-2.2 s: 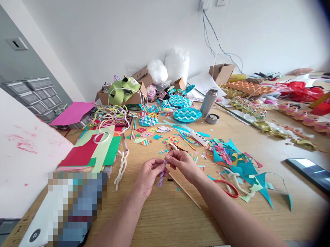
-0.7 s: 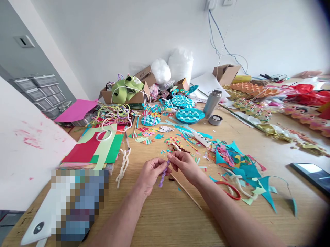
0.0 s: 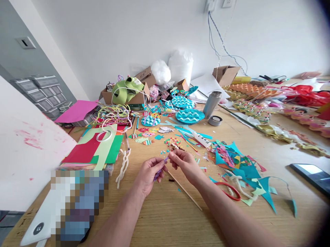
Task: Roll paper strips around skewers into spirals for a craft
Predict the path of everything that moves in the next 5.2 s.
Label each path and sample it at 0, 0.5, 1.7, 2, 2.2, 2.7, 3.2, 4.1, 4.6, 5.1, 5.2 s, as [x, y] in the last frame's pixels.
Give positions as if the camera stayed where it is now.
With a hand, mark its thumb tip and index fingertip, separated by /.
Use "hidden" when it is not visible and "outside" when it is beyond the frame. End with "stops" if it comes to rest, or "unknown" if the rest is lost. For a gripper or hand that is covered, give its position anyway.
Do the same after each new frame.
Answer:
purple pipe cleaner spiral: [161, 169] [161, 170] [157, 159] [159, 156] [157, 160] [156, 160] [179, 146] [182, 147] stops
wooden skewer: [185, 191] [185, 191] [185, 191] [185, 191] [185, 191] [185, 191] [185, 191] [181, 189] [181, 190] [180, 185] [179, 185]
white pipe cleaner: [124, 167] [124, 167] [124, 167] [124, 167] [124, 167] [124, 167] hidden hidden [128, 153] [130, 156] [130, 156]
left hand: [166, 162]/[166, 164] [167, 163]/[167, 166] [160, 157]/[159, 158] [162, 157]/[160, 155] [160, 156]/[159, 154] [156, 153]/[154, 153] [117, 147]/[115, 145] [122, 161]/[122, 163] [124, 152]/[126, 152] [128, 150]/[128, 152] [128, 150]/[128, 152]
right hand: [170, 152]/[170, 160] [168, 154]/[172, 164] [163, 160]/[167, 165] [161, 167]/[162, 172] [161, 170]/[163, 174] [161, 165]/[161, 170] [186, 148]/[187, 152] [167, 168]/[170, 171] [168, 169]/[170, 174] [168, 163]/[170, 170] [167, 162]/[170, 169]

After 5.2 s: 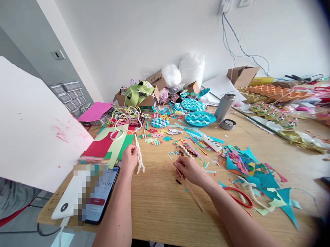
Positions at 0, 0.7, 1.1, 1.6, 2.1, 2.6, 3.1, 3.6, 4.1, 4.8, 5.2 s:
wooden skewer: [185, 182] [186, 170] [196, 169] [199, 170] [191, 172] [178, 149] [176, 151] [184, 184] [158, 176] [163, 164] [163, 164]
white pipe cleaner: [139, 154] [143, 153] [165, 166] [166, 165] [159, 171] [157, 165] [151, 162] [156, 171] [190, 177] [185, 174] [185, 175]
wavy white pipe cleaner: [142, 161] [152, 152] stops
left hand: [138, 148]/[138, 150] [146, 149]/[145, 145] [169, 167]/[169, 163] [165, 162]/[167, 163] [168, 162]/[166, 162] [163, 156]/[165, 150] [155, 149]/[156, 150] [164, 156]/[165, 161] [159, 152]/[161, 153] [170, 162]/[174, 156] [169, 161]/[173, 156]
right hand: [175, 163]/[178, 170] [173, 157]/[173, 164] [179, 151]/[182, 159] [180, 151]/[184, 158] [178, 152]/[175, 161] [188, 148]/[185, 149] [182, 153]/[177, 151] [175, 158]/[171, 156] [185, 150]/[183, 154] [175, 157]/[175, 160] [175, 156]/[177, 161]

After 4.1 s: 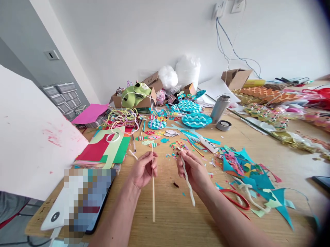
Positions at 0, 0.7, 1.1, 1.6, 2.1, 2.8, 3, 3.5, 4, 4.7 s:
wooden skewer: [154, 183] [156, 172] [156, 171] [157, 171] [151, 176] [151, 176] [153, 176] hidden hidden hidden
white pipe cleaner: [187, 180] [182, 178] [183, 179] [183, 179] [185, 181] [184, 180] [184, 180] [182, 179] stops
left hand: [155, 155]/[158, 156] [167, 165]/[171, 159] [166, 165]/[170, 159] [167, 164]/[171, 157] [162, 167]/[172, 157] [163, 167]/[172, 157] [167, 164]/[173, 159] [169, 163]/[168, 165] [168, 163]/[166, 168] [169, 163]/[166, 169]
right hand: [182, 153]/[180, 157] [172, 160]/[172, 163] [172, 160]/[174, 164] [173, 158]/[175, 164] [174, 157]/[175, 162] [174, 157]/[175, 164] [173, 158]/[175, 165] [169, 162]/[171, 167] stops

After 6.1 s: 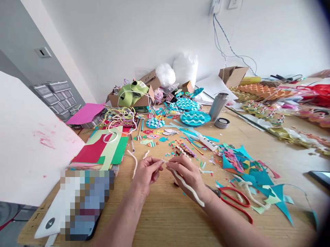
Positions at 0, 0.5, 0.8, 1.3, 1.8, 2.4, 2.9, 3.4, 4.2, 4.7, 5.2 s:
wooden skewer: hidden [143, 185] [145, 184] hidden hidden hidden [146, 185] [149, 185] [156, 185] [171, 188] [176, 176]
white pipe cleaner: [186, 185] [179, 174] [171, 151] [179, 155] [187, 176] [185, 187] [177, 171] [170, 150] [155, 145] [160, 145] [171, 149]
left hand: [163, 160]/[160, 164] [167, 167]/[167, 171] [171, 173]/[174, 179] [171, 167]/[171, 169] [164, 160]/[164, 162] [166, 161]/[163, 165] [168, 168]/[169, 174] [173, 168]/[173, 171] [161, 159]/[160, 160] stops
right hand: [172, 170]/[165, 166] [172, 168]/[167, 170] [170, 164]/[175, 170] [173, 163]/[173, 166] [169, 169]/[165, 166] [170, 171]/[162, 168] [170, 167]/[168, 169] [169, 163]/[171, 166] [163, 175]/[160, 174] [164, 173]/[165, 177] [168, 171]/[170, 176]

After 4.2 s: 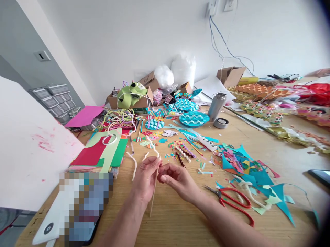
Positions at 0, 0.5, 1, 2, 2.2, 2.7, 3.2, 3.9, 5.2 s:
wooden skewer: [155, 187] [171, 190] [175, 178] [187, 198] [178, 179] [191, 163] [191, 171] [185, 153] [191, 143]
white pipe cleaner: [154, 147] [159, 147] [170, 151] [177, 163] [171, 150] [158, 149] [172, 154] [175, 177] [180, 159]
left hand: [160, 160]/[159, 161] [157, 159]/[157, 160] [158, 159]/[158, 159] [165, 163]/[163, 167] [160, 160]/[159, 163] [164, 166]/[163, 165] [167, 169]/[170, 171] [166, 163]/[165, 168] [166, 163]/[165, 166]
right hand: [162, 177]/[159, 176] [163, 175]/[164, 179] [167, 172]/[169, 178] [165, 171]/[163, 167] [166, 172]/[165, 170] [172, 165]/[169, 167] [168, 166]/[168, 168] [171, 169]/[165, 171] [173, 161]/[172, 165]

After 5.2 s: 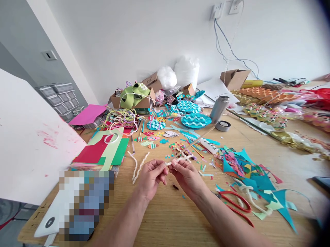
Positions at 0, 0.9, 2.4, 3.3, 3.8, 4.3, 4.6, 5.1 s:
wooden skewer: [192, 144] [190, 155] [186, 147] [184, 143] [180, 144] [176, 142] stops
white pipe cleaner: [180, 160] [166, 149] [184, 163] [184, 157] [182, 158] [181, 161] stops
left hand: [167, 163]/[166, 166] [163, 162]/[164, 164] [168, 164]/[167, 167] [170, 168]/[171, 166] [169, 166]/[169, 168] [169, 166]/[169, 168] [168, 169]/[170, 171] [169, 169]/[171, 173]
right hand: [173, 162]/[172, 166] [171, 162]/[170, 167] [171, 163]/[174, 175] [172, 162]/[174, 169] [173, 161]/[172, 165] [173, 161]/[172, 165] [173, 163]/[173, 168] [172, 165]/[169, 169]

